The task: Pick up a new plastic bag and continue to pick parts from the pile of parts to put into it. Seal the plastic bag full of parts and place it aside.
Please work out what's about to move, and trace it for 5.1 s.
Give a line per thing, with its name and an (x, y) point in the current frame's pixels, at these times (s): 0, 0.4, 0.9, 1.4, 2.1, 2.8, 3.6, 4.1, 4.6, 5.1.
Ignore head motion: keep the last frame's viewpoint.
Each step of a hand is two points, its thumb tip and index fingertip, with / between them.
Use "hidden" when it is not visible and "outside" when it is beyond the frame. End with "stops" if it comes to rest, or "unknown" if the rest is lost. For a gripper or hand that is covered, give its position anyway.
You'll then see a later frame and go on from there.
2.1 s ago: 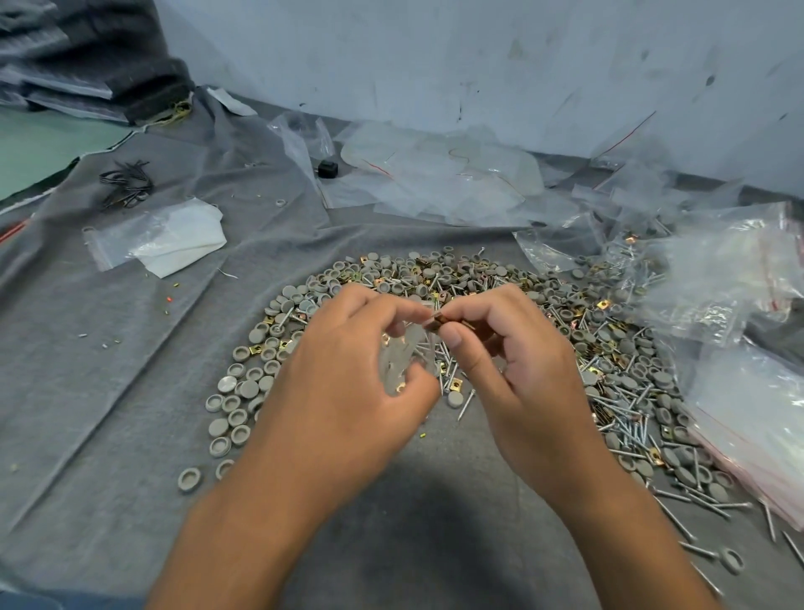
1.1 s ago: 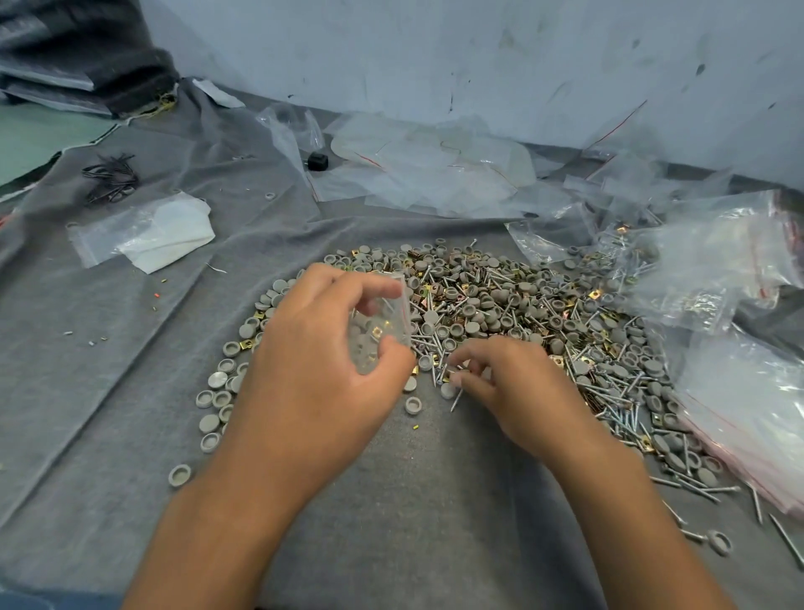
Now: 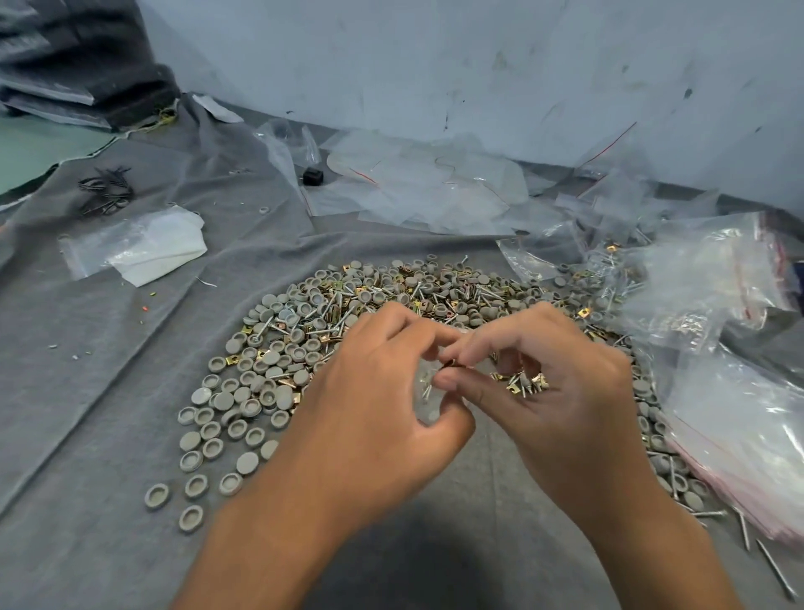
clear zip bag with red seal: (430, 390) (468, 390) (495, 401) (498, 403) (513, 390) (520, 399) (519, 399) (533, 408) (679, 205) (674, 203)
left hand: (464, 393)/(474, 357) (516, 410)/(521, 357) (522, 369)/(510, 324) (540, 372)/(517, 335) (532, 354)/(500, 320) (544, 364)/(495, 319) (544, 352)/(476, 336) (570, 367)/(508, 322) (562, 343)/(530, 299) (549, 328)/(532, 291)
right hand: (439, 369)/(460, 358) (522, 346)/(503, 332) (558, 347)/(540, 350) (545, 362)/(526, 359) (567, 345)/(543, 334) (564, 360)/(590, 327) (558, 365)/(589, 313) (572, 361)/(605, 319) (748, 152)/(777, 143) (685, 461)/(703, 430)

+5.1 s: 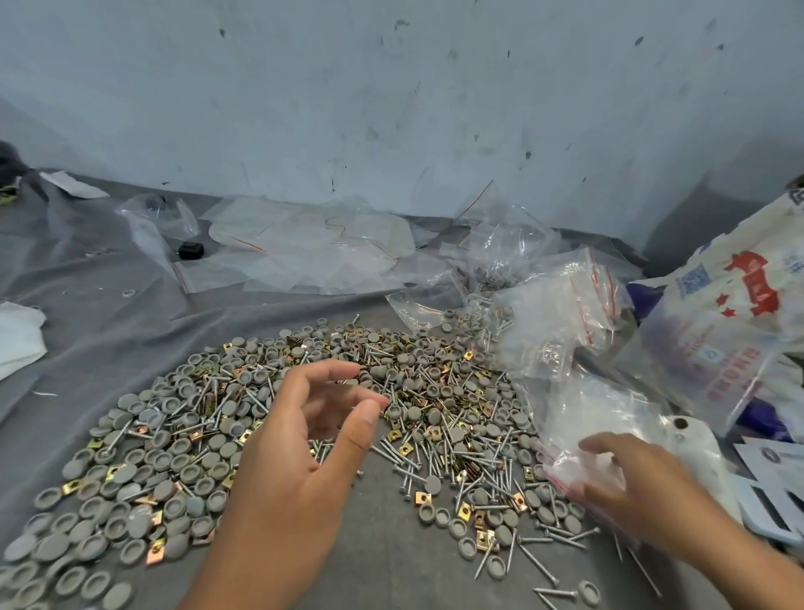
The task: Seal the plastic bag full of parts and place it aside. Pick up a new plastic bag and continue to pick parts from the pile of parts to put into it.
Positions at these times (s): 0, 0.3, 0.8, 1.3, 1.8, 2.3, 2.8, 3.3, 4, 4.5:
clear zip bag with red seal: (601, 440) (612, 450) (606, 444) (444, 416) (395, 452) (376, 468) (380, 454) (381, 445) (387, 453) (374, 442)
grey plastic caps: hidden hidden hidden hidden hidden (456, 528) (452, 502) (439, 494) (390, 463) hidden
left hand: (376, 414)/(367, 374) (389, 431)/(380, 391) (414, 449)/(408, 414) (457, 470)/(435, 446) (345, 443)/(363, 451) (345, 463)/(408, 463) (413, 484)/(416, 429) (416, 482)/(410, 423) (413, 491)/(419, 425) (404, 480)/(400, 407)
right hand: (562, 486)/(572, 453) (604, 414)/(594, 431) (626, 428)/(622, 415) (427, 436)/(447, 408) (412, 477)/(439, 443) (442, 535)/(452, 512) (451, 508)/(451, 506) (432, 509)/(431, 491) (398, 471)/(396, 451) (405, 525)/(403, 502)

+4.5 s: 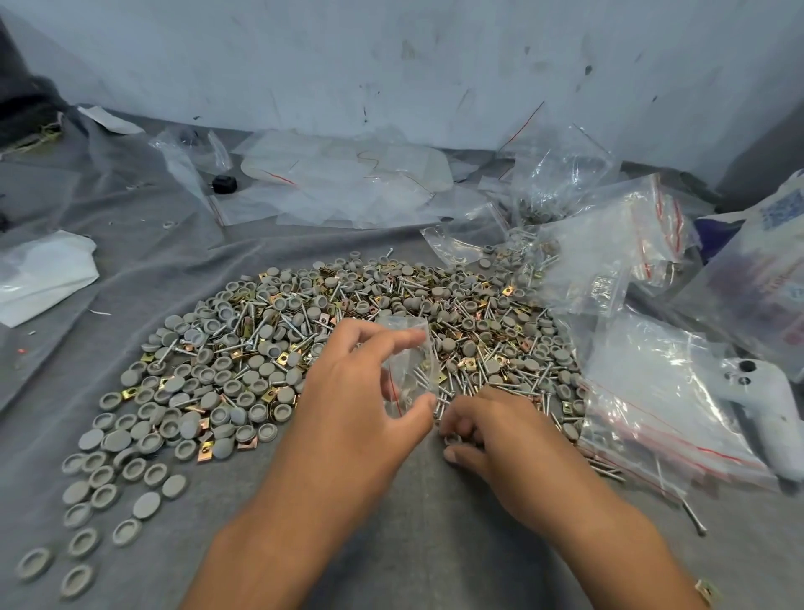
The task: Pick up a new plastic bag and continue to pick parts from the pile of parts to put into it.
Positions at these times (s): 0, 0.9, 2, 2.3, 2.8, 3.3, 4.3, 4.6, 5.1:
clear zip bag with red seal: (407, 361) (408, 353) (353, 357) (374, 368) stops
grey plastic cap: (452, 439) (417, 369) hidden hidden hidden hidden hidden hidden hidden
grey plastic cap: hidden hidden hidden (437, 344) (364, 372) hidden hidden hidden hidden
left hand: (437, 397)/(434, 326) (444, 388)/(433, 317) (338, 358)/(368, 320) (406, 377)/(399, 335) (395, 381)/(395, 330) (402, 381)/(387, 322) (411, 386)/(395, 322) (409, 384)/(393, 328) (404, 384)/(387, 325)
right hand: (436, 445)/(435, 425) (441, 350)/(458, 342) (434, 347)/(442, 321) (435, 334)/(434, 331) (375, 366)/(370, 361) (485, 389)/(497, 373) (467, 379)/(467, 373) (464, 380)/(468, 380) (463, 385)/(470, 386)

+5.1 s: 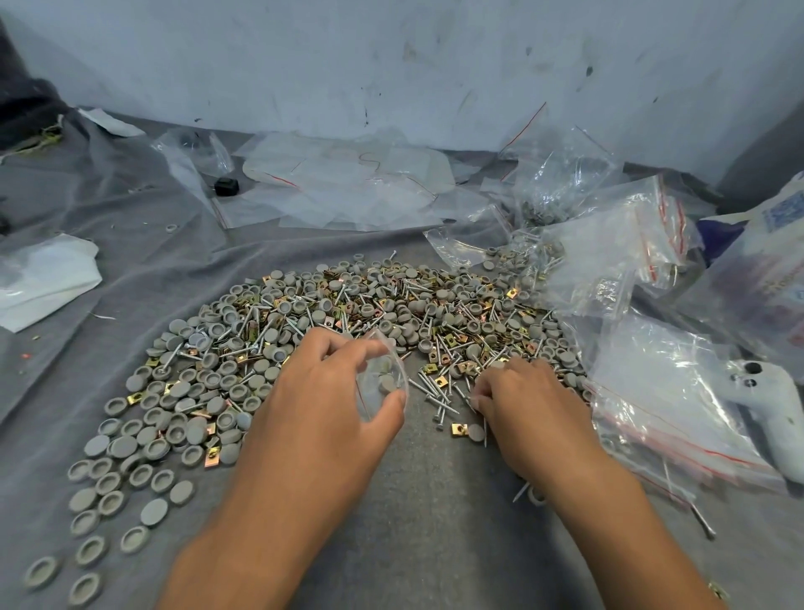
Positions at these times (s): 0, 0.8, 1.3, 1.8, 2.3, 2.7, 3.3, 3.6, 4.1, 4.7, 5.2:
bunch of silver screws: (475, 400) (399, 368) hidden hidden hidden hidden hidden hidden hidden hidden hidden
bunch of silver screws: hidden hidden hidden hidden hidden (464, 423) (466, 378) (396, 355) hidden hidden hidden
bunch of silver screws: hidden hidden hidden hidden hidden hidden hidden hidden hidden (440, 405) (449, 387)
right hand: (470, 388)/(476, 389) (410, 365)/(402, 366) (468, 365)/(471, 366) (494, 400)/(478, 396) (492, 391)/(472, 391) (472, 420)/(468, 413) (468, 378)/(450, 383) (404, 368)/(396, 359) (452, 364)/(452, 360) (449, 407)/(445, 405) (453, 384)/(456, 396)

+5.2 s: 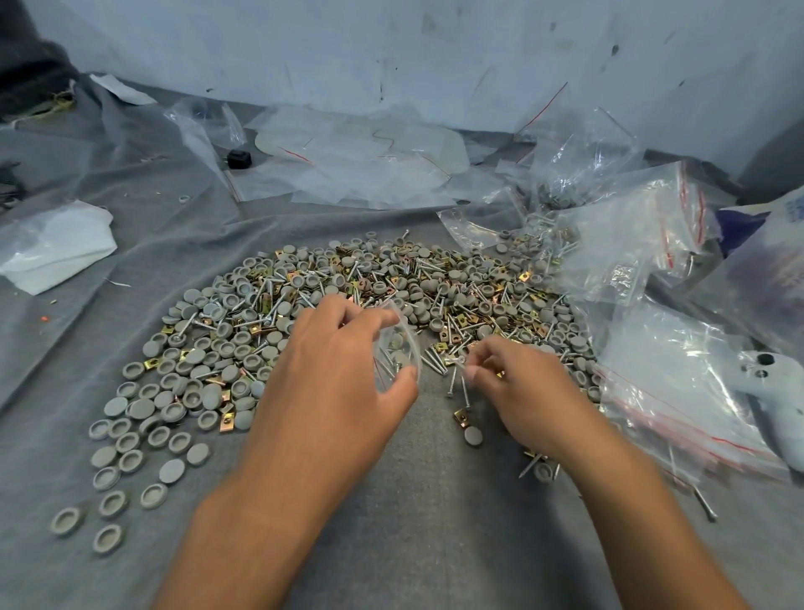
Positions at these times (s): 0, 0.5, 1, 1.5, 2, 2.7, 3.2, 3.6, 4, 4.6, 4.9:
clear zip bag with red seal: (396, 348) (400, 352) (400, 350) (374, 325) (387, 335) (400, 339) (406, 346) stops
bunch of silver screws: (460, 365) (413, 329) (406, 351) hidden hidden hidden hidden hidden hidden hidden hidden
brass square clip nut: hidden hidden hidden hidden (448, 355) (461, 314) (415, 344) hidden hidden hidden hidden
left hand: (424, 361)/(404, 293) (436, 362)/(407, 305) (434, 367)/(410, 295) (381, 339)/(382, 272) (412, 349)/(400, 283) (427, 350)/(414, 289) (454, 368)/(434, 292) (456, 366)/(436, 296) (451, 367)/(429, 289) (443, 365)/(419, 290) (443, 365)/(420, 292)
right hand: (464, 362)/(466, 374) (423, 334)/(419, 341) (422, 330)/(422, 339) (453, 354)/(435, 335) (438, 359)/(437, 346) (463, 317)/(460, 299) (419, 352)/(418, 317) (425, 335)/(430, 312) (451, 342)/(456, 321) (444, 335)/(444, 330) (442, 353)/(445, 345)

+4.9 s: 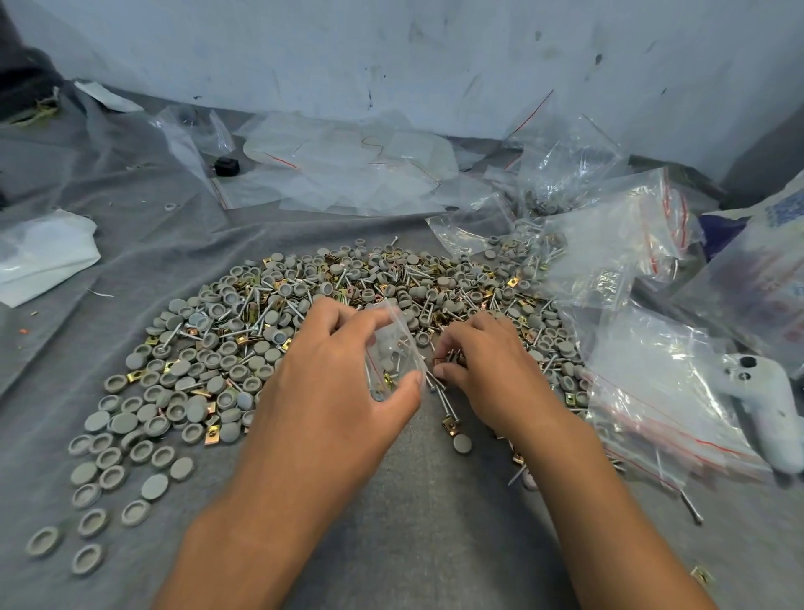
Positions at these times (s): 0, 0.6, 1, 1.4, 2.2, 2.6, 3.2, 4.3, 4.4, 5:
clear zip bag with red seal: (393, 352) (395, 356) (397, 357) (398, 352) (392, 354) (397, 353) (397, 358) (423, 369) (407, 362) (412, 359)
brass square clip nut: (440, 361) (418, 344) (414, 347) hidden hidden hidden hidden hidden hidden hidden
brass square clip nut: hidden hidden hidden hidden (459, 352) (422, 328) (406, 353) hidden hidden hidden
left hand: (429, 375)/(406, 302) (438, 380)/(417, 302) (437, 384)/(419, 308) (437, 375)/(415, 299) (431, 376)/(411, 301) (431, 373)/(411, 299) (440, 379)/(422, 303) (421, 325)/(391, 294) (441, 352)/(403, 300) (437, 337)/(390, 286)
right hand: (431, 361)/(434, 352) (415, 355)/(419, 338) (398, 358)/(406, 325) (456, 352)/(447, 331) (459, 349)/(454, 345) (424, 320)/(416, 323) (395, 360)/(414, 349) (460, 309)/(446, 306) (457, 310)/(437, 310) (448, 320)/(429, 323)

